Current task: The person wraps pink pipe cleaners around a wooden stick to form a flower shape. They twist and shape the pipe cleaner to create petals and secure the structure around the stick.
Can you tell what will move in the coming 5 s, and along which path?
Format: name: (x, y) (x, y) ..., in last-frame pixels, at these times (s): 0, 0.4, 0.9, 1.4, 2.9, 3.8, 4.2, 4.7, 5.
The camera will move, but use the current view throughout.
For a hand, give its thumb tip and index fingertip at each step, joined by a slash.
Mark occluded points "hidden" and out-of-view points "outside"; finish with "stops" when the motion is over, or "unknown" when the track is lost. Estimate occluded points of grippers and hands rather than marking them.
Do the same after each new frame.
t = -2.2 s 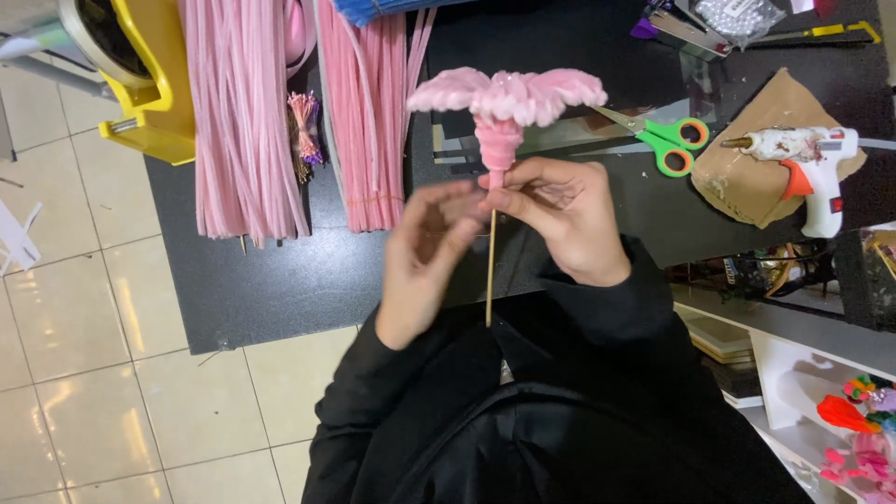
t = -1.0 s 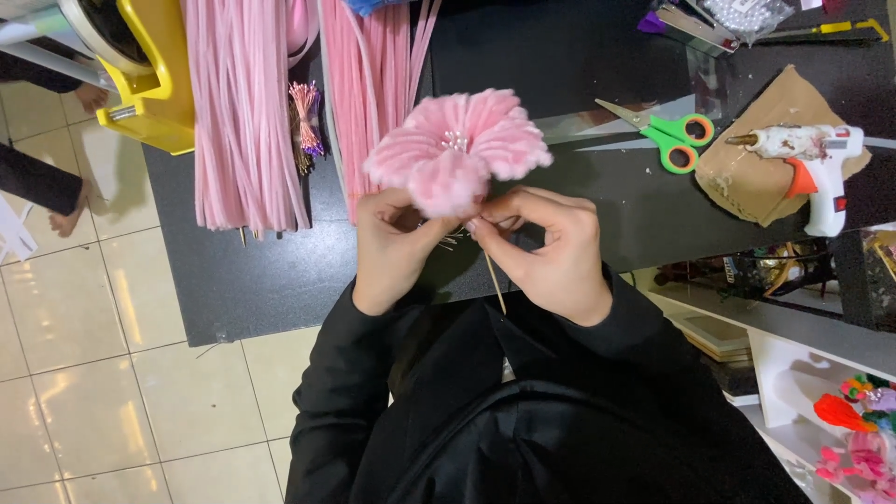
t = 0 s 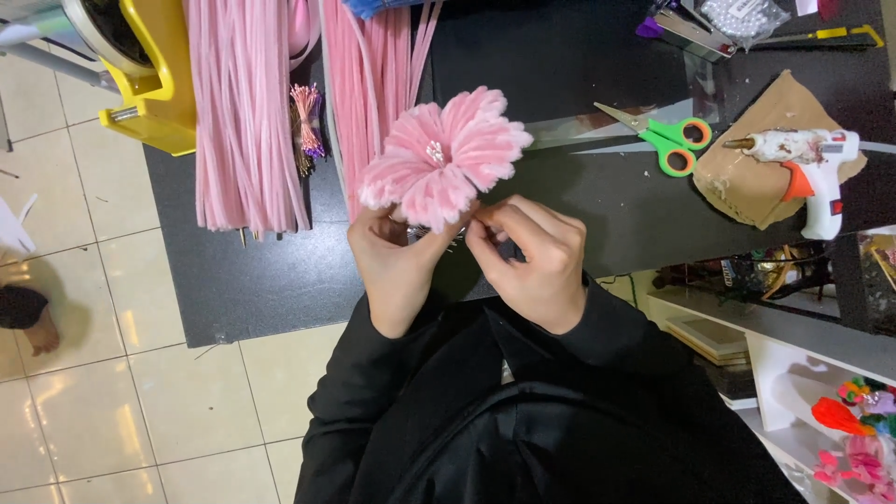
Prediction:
pink pipe-cleaner flower on a wooden stick: (441, 162) (439, 153) (433, 142) (435, 144) (442, 160) (440, 158) (441, 158) (443, 164) (438, 170)
left hand: (466, 213)/(430, 190) (456, 205)/(438, 200) (463, 182)/(449, 175) (457, 181)/(436, 195) (467, 205)/(449, 191) (479, 207)/(460, 178) (463, 215)/(444, 194) (453, 211)/(443, 202) (462, 220)/(439, 205)
right hand: (477, 214)/(476, 229) (469, 210)/(473, 213) (468, 196)/(469, 191) (462, 201)/(463, 198) (470, 217)/(475, 213) (471, 212)/(475, 221) (463, 226)/(469, 218) (458, 226)/(464, 224) (462, 223)/(472, 224)

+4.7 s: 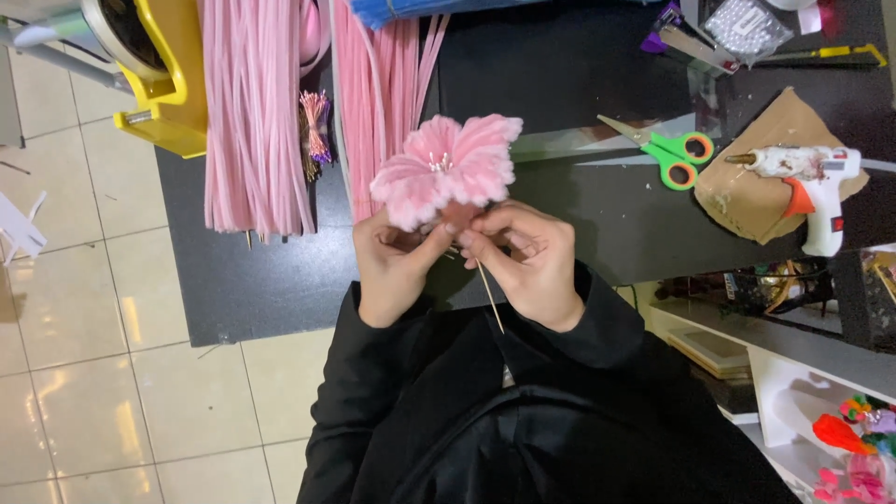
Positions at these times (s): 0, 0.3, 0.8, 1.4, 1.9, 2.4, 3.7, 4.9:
pink pipe-cleaner flower on a wooden stick: (447, 175) (442, 180) (441, 177) (444, 169) (448, 171) (447, 173) (458, 168) (469, 166)
left hand: (455, 220)/(446, 212) (464, 230)/(441, 214) (463, 221)/(438, 235) (454, 197)/(450, 213) (450, 211)/(451, 207) (461, 216)/(453, 216) (444, 205)/(455, 214) (466, 215)/(465, 220)

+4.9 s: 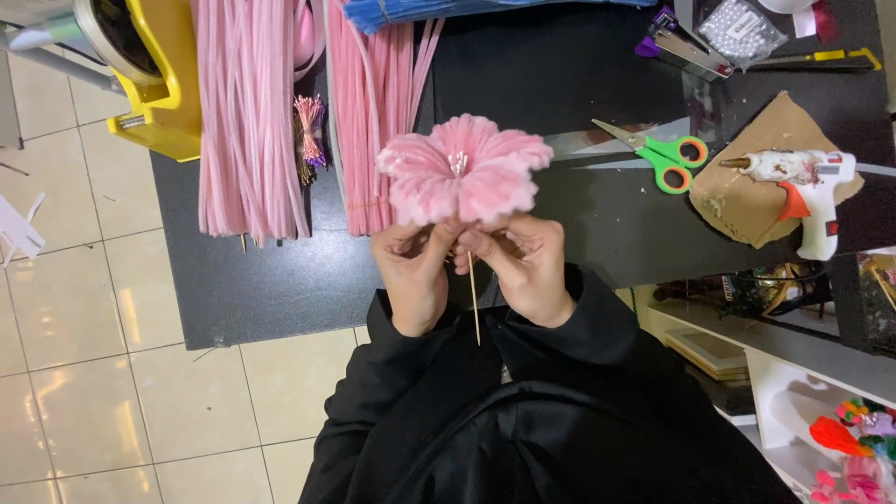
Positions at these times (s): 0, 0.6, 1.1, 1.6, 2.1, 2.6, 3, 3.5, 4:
left hand: (459, 221)/(458, 226) (464, 220)/(449, 196) (467, 223)/(454, 214) (471, 220)/(449, 204) (464, 215)/(451, 203) (468, 212)/(454, 199) (460, 208)/(454, 208) (479, 227)/(464, 195) (465, 226)/(455, 226)

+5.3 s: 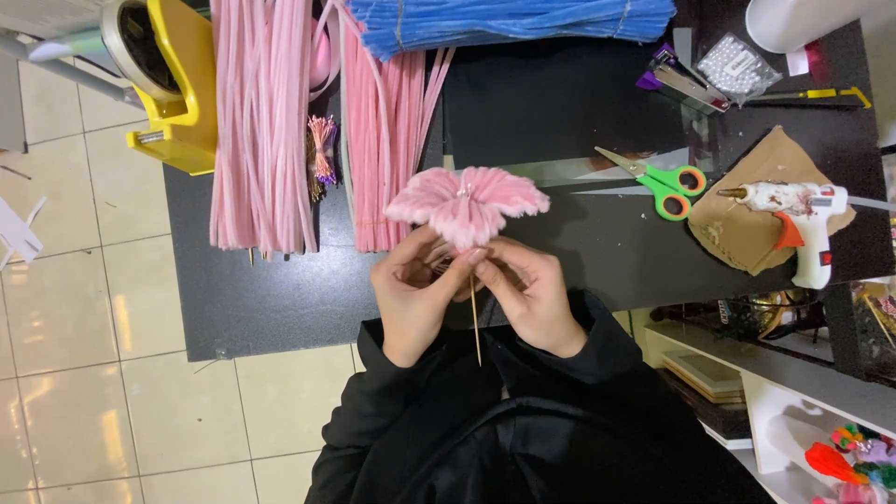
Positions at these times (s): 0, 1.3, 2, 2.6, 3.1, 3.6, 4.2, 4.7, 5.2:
pink pipe-cleaner flower on a wooden stick: (466, 206) (468, 205) (466, 214) (465, 227) (459, 243) (471, 216) (466, 218) stops
left hand: (483, 253)/(457, 225) (491, 251)/(462, 229) (474, 257)/(430, 212) (467, 265)/(464, 240) (467, 272)/(466, 244) (471, 277)/(464, 240) (483, 264)/(465, 247) (468, 257)/(455, 247) (470, 258)/(453, 246)
right hand: (474, 259)/(460, 265) (475, 253)/(475, 262) (465, 269)/(466, 277) (463, 283)/(466, 295) (463, 295)/(465, 307) (471, 274)/(482, 289) (470, 273)/(475, 281) (466, 270)/(477, 283) (466, 264)/(477, 285)

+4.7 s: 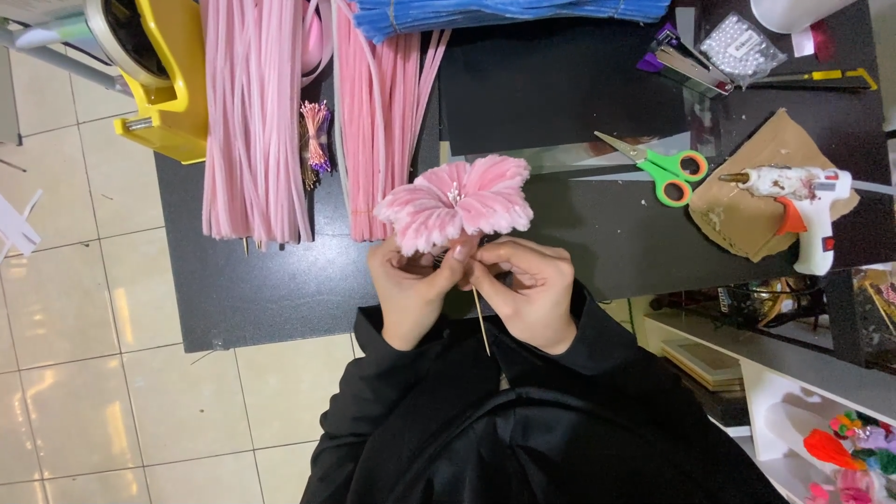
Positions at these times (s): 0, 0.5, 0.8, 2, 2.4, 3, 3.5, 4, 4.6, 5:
pink pipe-cleaner flower on a wooden stick: (455, 204) (455, 208) (455, 209) (462, 196) (467, 186) (456, 193) (456, 200) (449, 206) (442, 209) (429, 211)
left hand: (464, 245)/(451, 235) (466, 245)/(448, 233) (467, 249)/(445, 234) (457, 234)/(459, 238) (486, 239)/(464, 224) (478, 229)/(457, 230) (462, 235)/(441, 212) (470, 239)/(445, 234) (461, 241)/(444, 238) (445, 252)/(427, 210)
right hand: (462, 257)/(472, 271) (461, 251)/(472, 272) (462, 254)/(474, 278) (459, 252)/(467, 262) (476, 238)/(477, 248) (466, 249)/(466, 256) (464, 251)/(468, 256) (469, 249)/(475, 261) (458, 251)/(467, 263) (445, 266)/(450, 262)

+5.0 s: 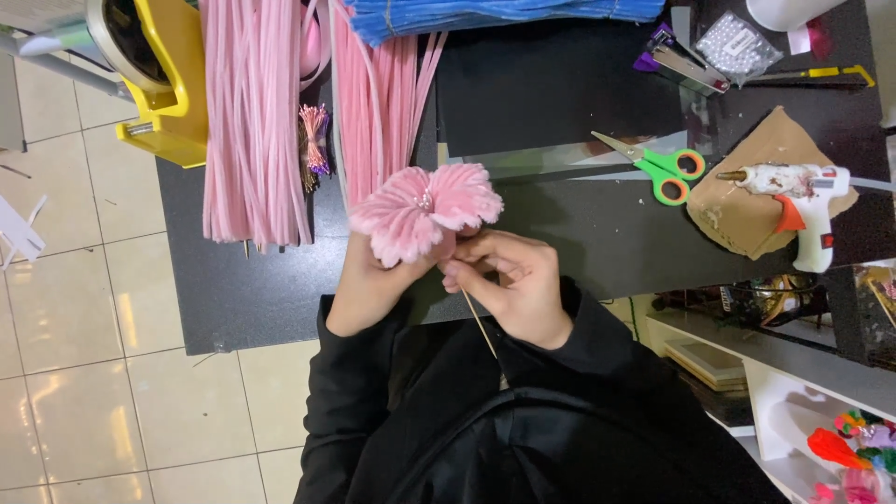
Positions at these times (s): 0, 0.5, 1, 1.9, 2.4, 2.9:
pink pipe-cleaner flower on a wooden stick: (428, 211) (429, 210) (448, 199) (463, 206) (487, 283) (490, 338)
left hand: (444, 252)/(427, 210) (451, 243)/(437, 228) (466, 248)/(457, 220) (471, 261)/(464, 232) (483, 311)/(471, 295) (473, 359)/(480, 341)
right hand: (444, 266)/(449, 262) (448, 260)/(457, 261) (457, 251)/(471, 243) (462, 280)/(467, 268) unknown

